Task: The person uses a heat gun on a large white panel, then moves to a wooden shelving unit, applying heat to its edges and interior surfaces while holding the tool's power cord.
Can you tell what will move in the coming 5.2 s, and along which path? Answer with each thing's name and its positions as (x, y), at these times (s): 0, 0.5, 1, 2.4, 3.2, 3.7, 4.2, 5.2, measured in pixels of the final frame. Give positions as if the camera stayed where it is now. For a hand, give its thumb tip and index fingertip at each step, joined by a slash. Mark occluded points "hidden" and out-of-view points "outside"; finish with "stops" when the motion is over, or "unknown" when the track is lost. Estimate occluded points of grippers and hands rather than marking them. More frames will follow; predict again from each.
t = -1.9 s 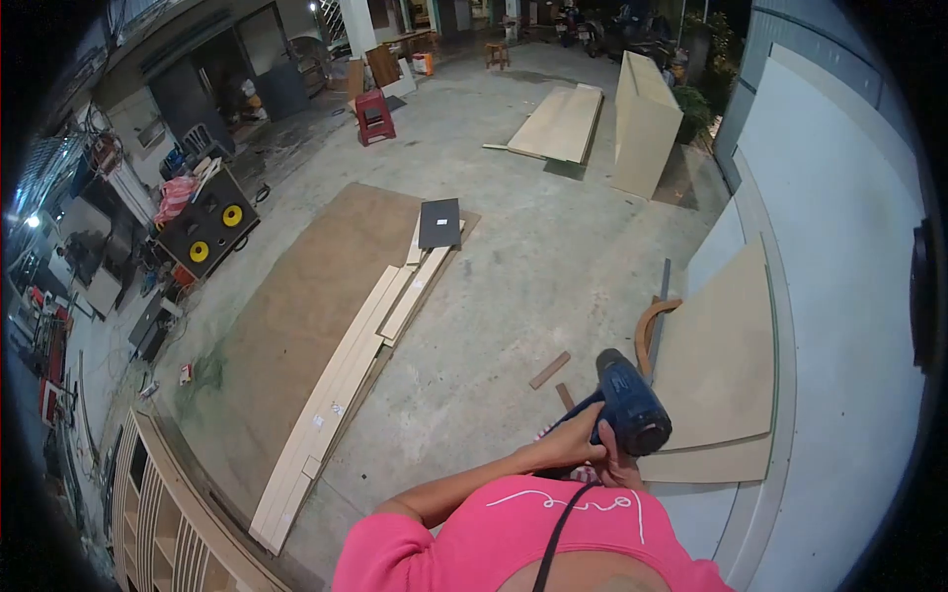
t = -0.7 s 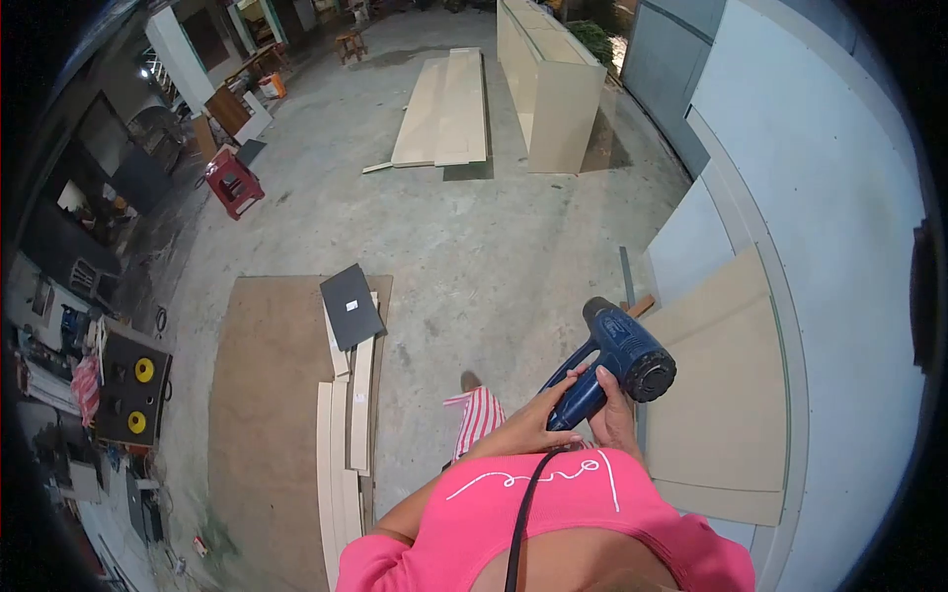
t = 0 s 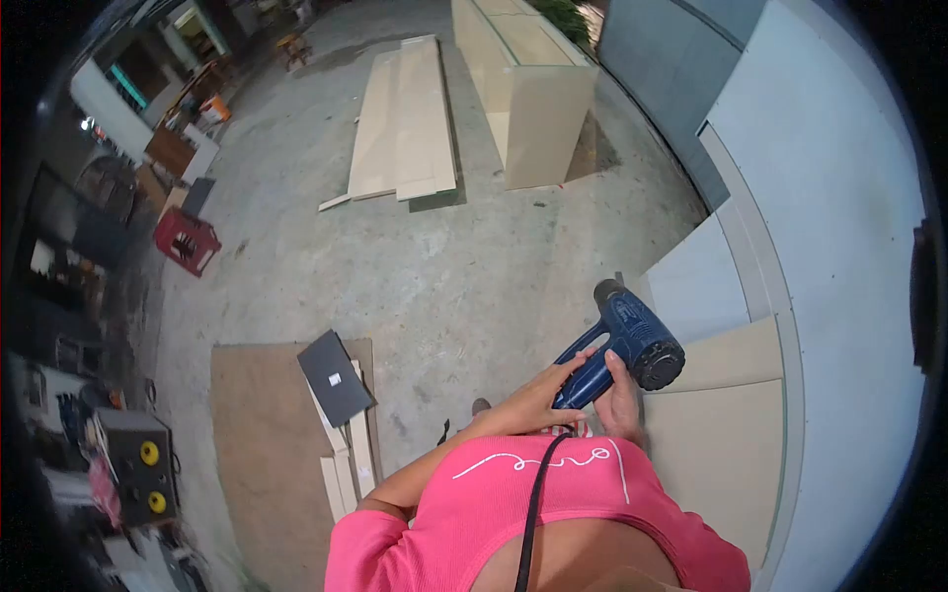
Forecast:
blue heat gun: (628, 339) (682, 177) (680, 91) (563, 9) (556, 29) (565, 26) (591, 25) (582, 4)
black power cord: (545, 462) (640, 233) (663, 129) (613, 27) (623, 45) (625, 44) (634, 41) (626, 38)
left hand: (581, 420)/(580, 358) (662, 216)/(655, 182) (667, 119)/(657, 97) (606, 27)/(584, 32) (613, 54)/(606, 59) (622, 53)/(620, 58) (633, 46)/(622, 47) (611, 43)/(609, 44)
right hand: (611, 354)/(601, 349) (672, 183)/(664, 184) (672, 93)/(667, 94) (571, 7)/(568, 13) (561, 30)/(560, 36) (568, 24)/(569, 31) (594, 22)/(598, 29) (590, 5)/(590, 10)

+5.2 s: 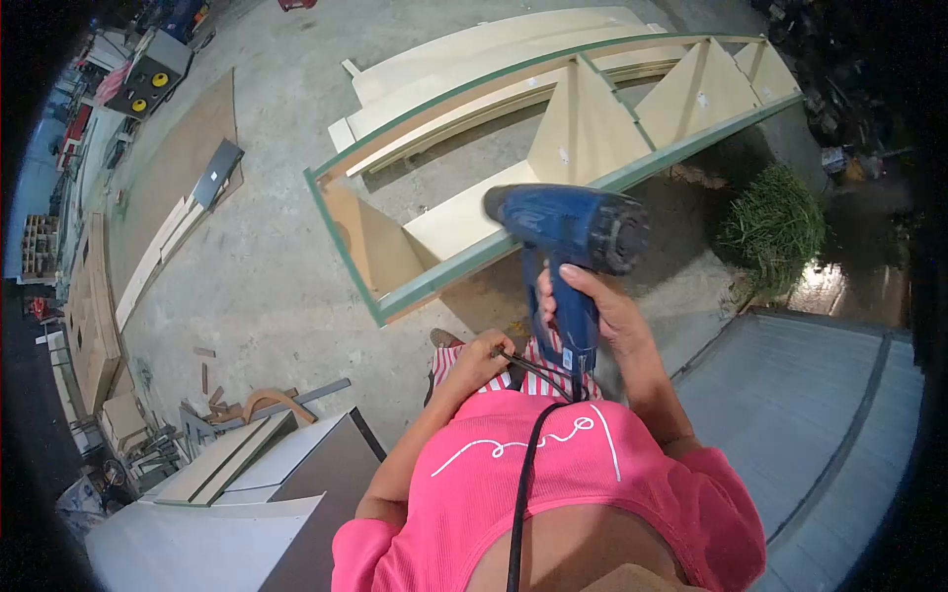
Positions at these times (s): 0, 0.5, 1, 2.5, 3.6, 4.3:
blue heat gun: (566, 240) (783, 163) (752, 148) (670, 64) (637, 48) (679, 52)
black power cord: (554, 406) (649, 333) (546, 394) (562, 341) (555, 320) (547, 322)
left hand: (507, 357)/(506, 352) (594, 280)/(588, 275) (539, 357)/(533, 361) (558, 305)/(544, 310) (547, 285)/(533, 282) (570, 276)/(554, 282)
right hand: (567, 274)/(551, 276) (775, 167)/(762, 161) (756, 156)/(737, 155) (670, 74)/(657, 76) (639, 56)/(628, 63) (678, 62)/(666, 64)

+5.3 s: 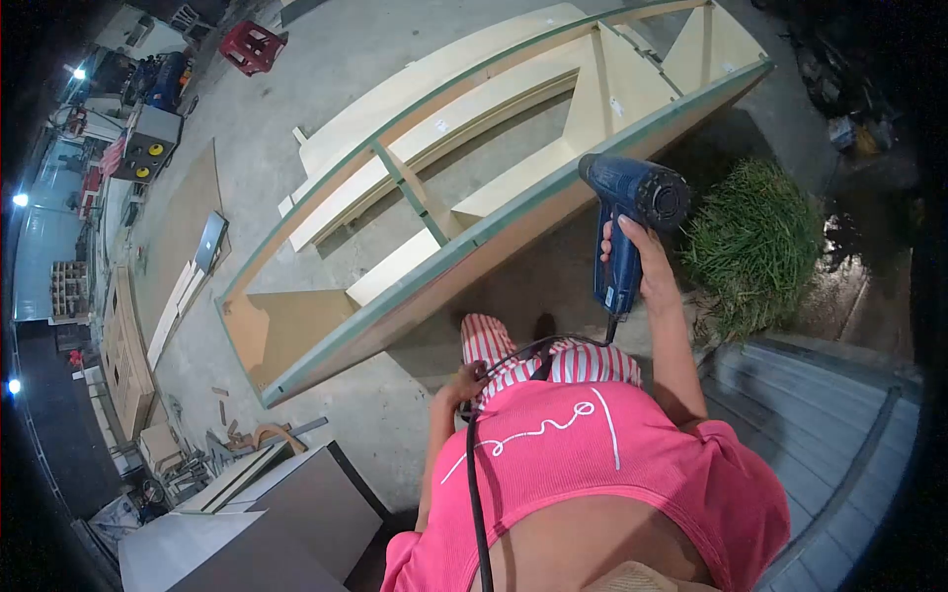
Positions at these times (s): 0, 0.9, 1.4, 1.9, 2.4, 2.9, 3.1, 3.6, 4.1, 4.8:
blue heat gun: (630, 200) (711, 156) (744, 92) (729, 82) (726, 77) (720, 70) (711, 47) outside outside (770, 31)
black power cord: (472, 414) (552, 318) (621, 234) (605, 241) (612, 221) (608, 225) (605, 223) (631, 216) (649, 171) (655, 158)
left hand: (492, 380)/(484, 372) (571, 287)/(565, 284) (640, 201)/(631, 204) (606, 212)/(596, 214) (611, 197)/(603, 203) (603, 199)/(598, 199) (602, 196)/(596, 196) (632, 172)/(625, 181) (656, 176)/(649, 188) (661, 161)/(653, 166)
right hand: (623, 219)/(615, 228) (699, 177)/(692, 179) (745, 99)/(735, 106) (733, 86)/(724, 95) (731, 85)/(722, 92) (725, 78)/(716, 87) (715, 55)/(706, 62) outside/(661, 3) outside/(662, 7) (770, 34)/(762, 39)

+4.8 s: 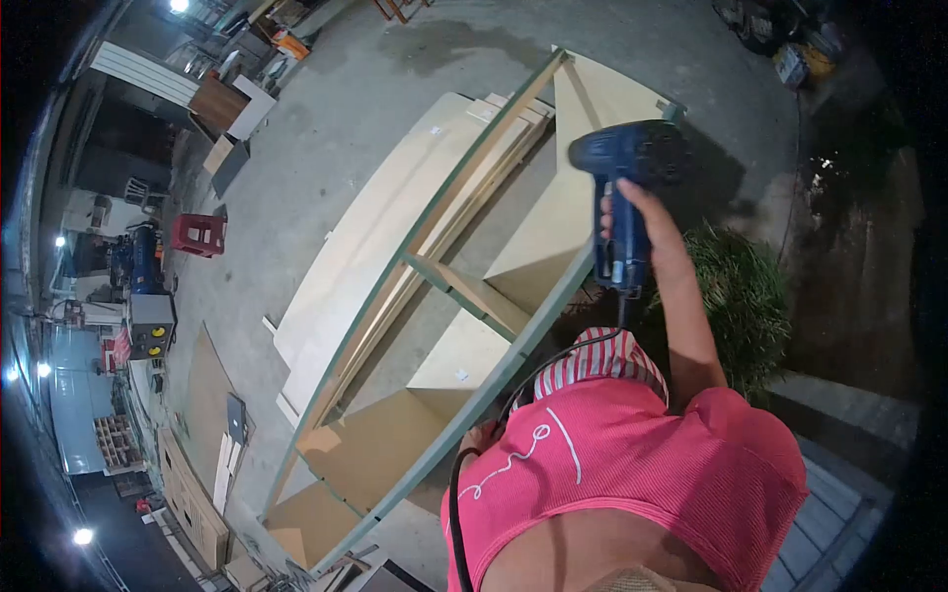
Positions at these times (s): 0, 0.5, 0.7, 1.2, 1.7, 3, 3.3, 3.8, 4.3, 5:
blue heat gun: (624, 164) (675, 199) (674, 202) (672, 200) (572, 123) (558, 37) (571, 38) (570, 40) (628, 51) (711, 98)
black power cord: (501, 417) (499, 411) (501, 413) (505, 415) (494, 399) (511, 287) (540, 278) (537, 281) (555, 305) (577, 315)
left hand: (504, 424)/(501, 424) (503, 415)/(502, 414) (507, 419)/(504, 417) (509, 419)/(508, 416) (510, 415)/(509, 412) (519, 316)/(513, 313) (547, 299)/(542, 289) (541, 302)/(539, 290) (554, 322)/(553, 309) (579, 335)/(587, 328)
right hand: (623, 183)/(611, 196) (676, 212)/(664, 223) (673, 215)/(662, 227) (671, 213)/(661, 226) (573, 137)/(566, 155) (550, 39)/(549, 51) (563, 36)/(562, 48) (563, 38)/(561, 49) (614, 56)/(616, 66) (708, 98)/(701, 109)

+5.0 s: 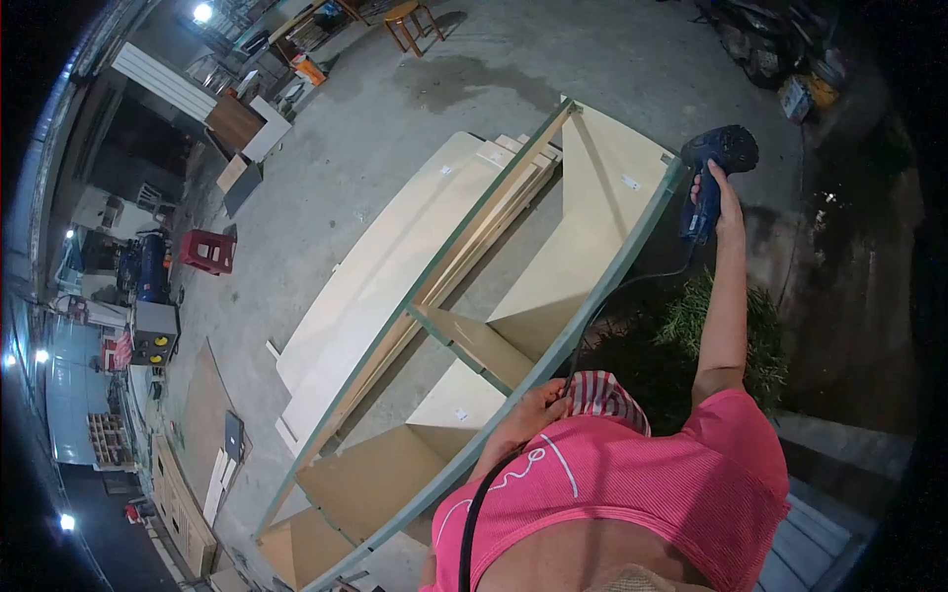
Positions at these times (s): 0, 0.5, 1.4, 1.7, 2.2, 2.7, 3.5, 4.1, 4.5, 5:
blue heat gun: (714, 160) (708, 163) (698, 170) (695, 172) (675, 213) (521, 429) (444, 553) (409, 572) (404, 570) (366, 545)
black power cord: (569, 380) (566, 384) (562, 395) (559, 398) (531, 431) (467, 544) outside outside outside outside
left hand: (569, 400)/(578, 393) (571, 403)/(577, 399) (566, 417)/(571, 410) (559, 419)/(564, 407) (537, 454)/(537, 438) (471, 557)/(477, 547) outside/(457, 589) outside outside/(448, 588) (409, 579)/(414, 571)
right hand: (711, 161)/(704, 171) (701, 159)/(695, 171) (691, 167)/(687, 177) (689, 170)/(685, 180) (667, 221)/(663, 225) (519, 451)/(521, 437) (452, 566)/(451, 555) (418, 585)/(423, 574) (416, 583)/(422, 581) (379, 562)/(387, 560)

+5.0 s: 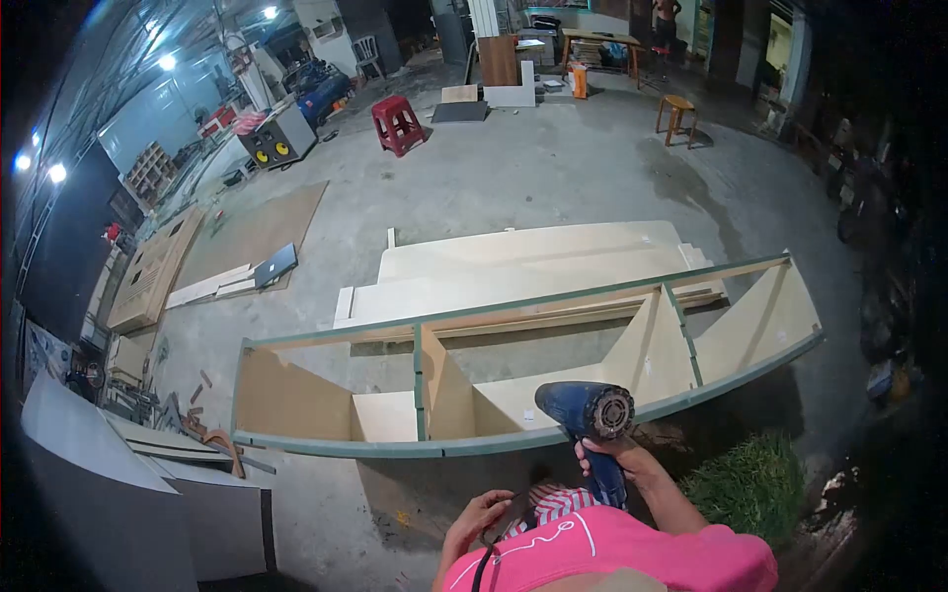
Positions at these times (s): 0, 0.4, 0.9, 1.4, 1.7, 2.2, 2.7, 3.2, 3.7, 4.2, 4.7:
blue heat gun: (585, 416) (536, 407) (473, 466) (395, 484) (389, 490) (397, 490) (387, 497) (251, 462) (208, 435) (208, 414) (216, 361)
black power cord: (490, 546) (475, 540) (426, 576) (411, 582) (400, 584) outside outside (313, 591) (260, 566) (246, 530) (230, 474)
left hand: (510, 503)/(515, 498) (498, 496)/(501, 491) (439, 533)/(443, 527) (419, 542)/(423, 536) (413, 547)/(418, 543) (392, 549)/(393, 548) (373, 559)/(380, 561) (298, 542)/(305, 542) (250, 520)/(257, 521) (243, 493)/(250, 496) (228, 475)/(235, 477)
right hand: (587, 441)/(585, 447) (538, 437)/(538, 436) (483, 501)/(487, 497) (394, 516)/(401, 510) (389, 515)/(395, 516) (394, 512)/(396, 515) (387, 507)/(389, 504) (251, 478)/(260, 473) (207, 448)/(215, 449) (207, 429)/(213, 434) (213, 370)/(220, 374)

